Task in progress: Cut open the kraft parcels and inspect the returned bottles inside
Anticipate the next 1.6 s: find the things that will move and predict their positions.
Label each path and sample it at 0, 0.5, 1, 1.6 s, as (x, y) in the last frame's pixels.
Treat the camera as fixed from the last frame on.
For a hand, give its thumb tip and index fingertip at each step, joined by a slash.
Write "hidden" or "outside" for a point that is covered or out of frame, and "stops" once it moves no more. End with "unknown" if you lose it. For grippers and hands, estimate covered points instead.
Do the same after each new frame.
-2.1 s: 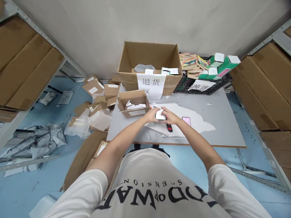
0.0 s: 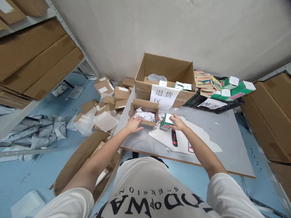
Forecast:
green and white product carton: (167, 122) (171, 118) (195, 65) (173, 77)
right hand: (170, 126)/(170, 121) (174, 122)/(176, 118) (199, 71)/(209, 64) (175, 79)/(177, 72)

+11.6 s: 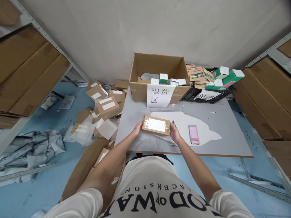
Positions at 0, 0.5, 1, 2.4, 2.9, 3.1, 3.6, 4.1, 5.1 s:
left hand: (140, 120)/(145, 119) (137, 117)/(141, 117) (143, 109)/(148, 114) (139, 124)/(145, 125) (144, 128)/(150, 128) (148, 135)/(150, 131) (160, 139)/(159, 133) (147, 136)/(144, 132) (145, 126)/(145, 124)
right hand: (174, 123)/(168, 122) (173, 132)/(171, 129) (175, 135)/(171, 131) (165, 122)/(163, 119) (159, 136)/(159, 128) (168, 127)/(160, 126) (167, 111)/(159, 118) (172, 120)/(168, 119) (168, 124)/(167, 130)

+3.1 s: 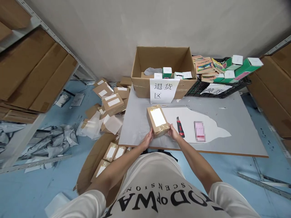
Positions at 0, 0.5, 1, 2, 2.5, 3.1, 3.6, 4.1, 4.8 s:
left hand: (150, 131)/(153, 127) (163, 135)/(162, 129) (150, 132)/(148, 128) (148, 122)/(148, 120) (146, 125)/(147, 122) (149, 136)/(148, 128) (147, 128)/(147, 125) (146, 122)/(146, 120) (147, 130)/(148, 127)
right hand: (171, 123)/(163, 122) (170, 107)/(162, 114) (175, 116)/(172, 115) (171, 120)/(171, 126) (173, 122)/(169, 125) (170, 137)/(169, 129) (172, 127)/(171, 128) (172, 121)/(171, 124) (170, 131)/(169, 124)

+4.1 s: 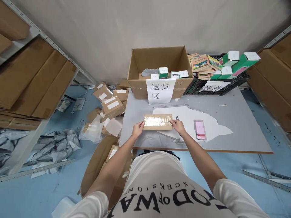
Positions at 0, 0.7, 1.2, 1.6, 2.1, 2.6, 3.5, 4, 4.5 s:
left hand: (144, 123)/(145, 122) (146, 131)/(147, 128) (145, 126)/(146, 124) (144, 123)/(145, 125) (146, 128)/(146, 124) (146, 137)/(145, 129) (146, 125)/(146, 123) (146, 125)/(147, 127) (146, 127)/(146, 126)
right hand: (170, 121)/(170, 124) (169, 131)/(168, 124) (170, 124)/(169, 123) (169, 123)/(170, 128) (169, 123)/(169, 125) (168, 137)/(170, 125) (170, 125)/(169, 123) (168, 123)/(169, 126) (174, 122)/(173, 124)

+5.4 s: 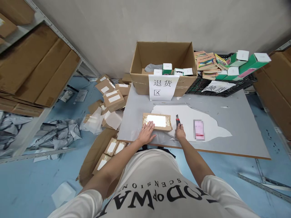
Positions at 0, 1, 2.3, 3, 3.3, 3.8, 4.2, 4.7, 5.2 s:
red and black utility knife: (178, 123) hidden (137, 122) (156, 122) (170, 123) (181, 125) (187, 123) (182, 126) (175, 121)

